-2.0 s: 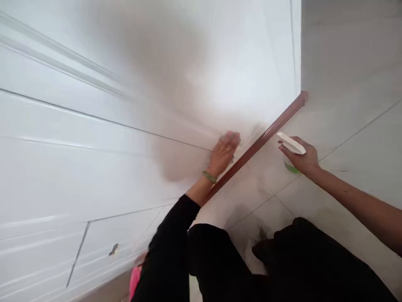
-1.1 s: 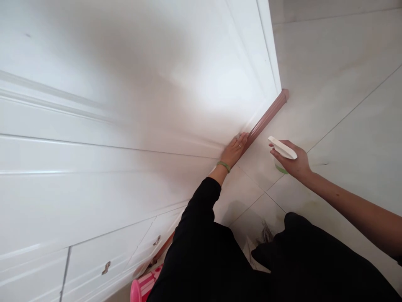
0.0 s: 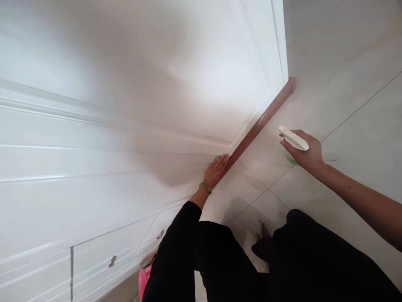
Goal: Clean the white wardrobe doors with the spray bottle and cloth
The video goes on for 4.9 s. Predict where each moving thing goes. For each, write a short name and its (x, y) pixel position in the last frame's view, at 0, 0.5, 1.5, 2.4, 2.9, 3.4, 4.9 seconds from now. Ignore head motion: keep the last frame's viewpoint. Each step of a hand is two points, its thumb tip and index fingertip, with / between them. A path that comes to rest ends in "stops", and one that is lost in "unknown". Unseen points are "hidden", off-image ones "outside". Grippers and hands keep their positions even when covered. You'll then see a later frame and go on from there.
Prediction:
white and green spray bottle: (293, 148) (290, 146) (284, 155) (295, 154) (292, 153) (310, 195) (358, 95)
grey cloth with blue trim: (220, 159) (233, 156) (256, 136) (220, 178) (250, 112) (237, 137) (251, 119)
left hand: (219, 170)/(228, 160) (232, 161)/(241, 155) (248, 144)/(256, 134) (221, 184)/(224, 177) (234, 148)/(244, 136) (243, 158)/(245, 145) (240, 132)/(249, 120)
right hand: (281, 141)/(282, 135) (279, 143)/(280, 137) (278, 152)/(275, 146) (281, 151)/(283, 144) (281, 145)/(283, 139) (289, 165)/(298, 147) (320, 80)/(314, 77)

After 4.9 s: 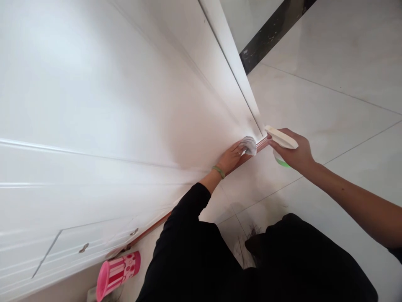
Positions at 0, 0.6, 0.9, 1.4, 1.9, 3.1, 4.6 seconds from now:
white and green spray bottle: (282, 147) (267, 136) (282, 148) (306, 161) (292, 156) (288, 166) (289, 130)
grey cloth with blue trim: (247, 147) (233, 146) (225, 94) (252, 134) (278, 117) (238, 128) (248, 29)
left hand: (241, 154)/(247, 147) (219, 160)/(228, 154) (226, 130)/(229, 113) (240, 145)/(248, 137) (268, 136)/(271, 132) (224, 140)/(232, 131) (227, 69)/(233, 55)
right hand: (267, 140)/(270, 136) (254, 130)/(259, 129) (271, 138)/(276, 137) (297, 149)/(301, 149) (284, 147)/(286, 146) (279, 155)/(281, 150) (270, 110)/(274, 105)

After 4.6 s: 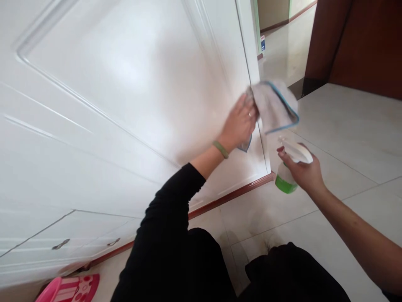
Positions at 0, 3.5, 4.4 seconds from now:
white and green spray bottle: (290, 168) (268, 117) (248, 102)
grey cloth with blue trim: (270, 107) hidden (249, 59)
right hand: (278, 152)/(281, 150) (250, 84)/(260, 82) (231, 81)/(241, 64)

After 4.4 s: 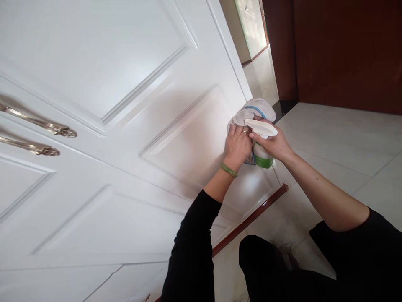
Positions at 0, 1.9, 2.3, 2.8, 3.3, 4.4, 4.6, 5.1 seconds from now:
white and green spray bottle: (263, 144) (249, 163) (242, 181) (247, 210) (230, 205) (235, 182) (214, 194) (192, 195)
grey cloth with blue trim: (252, 116) (253, 127) (253, 130) (256, 151) (251, 143) (263, 219) (279, 194) (235, 95)
left hand: (251, 135)/(251, 130) (260, 172)/(243, 153) (249, 186)/(232, 168) (239, 207)/(241, 190) (233, 205)/(226, 189) (234, 181)/(231, 172) (212, 189)/(211, 179) (191, 195)/(183, 180)
right hand: (249, 134)/(251, 122) (238, 155)/(242, 129) (241, 145)/(242, 127) (243, 155)/(241, 145) (240, 149)/(241, 138) (245, 205)/(243, 182) (252, 173)/(252, 162) (219, 117)/(219, 88)

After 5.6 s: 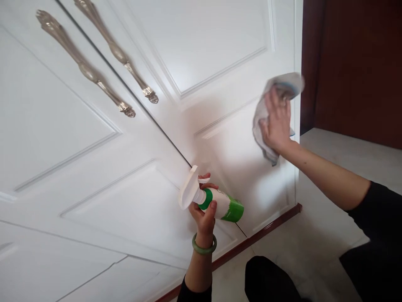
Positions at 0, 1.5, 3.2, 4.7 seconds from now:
white and green spray bottle: (214, 200) (225, 225) (222, 247) (226, 262)
grey cloth with blue trim: (275, 111) (285, 161) (202, 148) hidden
left hand: (214, 199)/(205, 182) (230, 221)/(222, 209) (228, 243)/(221, 230) (231, 257)/(223, 245)
right hand: (252, 122)/(255, 99) (297, 143)/(285, 136) (180, 165)/(165, 143) unknown

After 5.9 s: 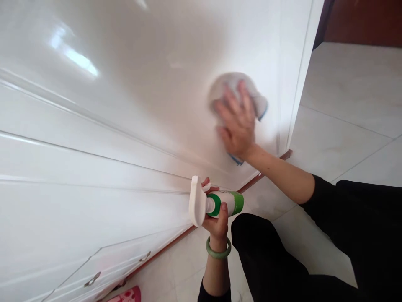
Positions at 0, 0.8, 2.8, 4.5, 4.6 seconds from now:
white and green spray bottle: (217, 203) (219, 184) (202, 208) (222, 207) (224, 207)
grey cloth with blue trim: (237, 102) (239, 25) hidden (283, 148) (266, 154)
left hand: (222, 200)/(210, 190) (227, 181)/(215, 168) (209, 203)/(202, 190) (229, 205)/(216, 190) (231, 204)/(218, 189)
right hand: (220, 125)/(212, 99) (226, 72)/(225, 23) unknown

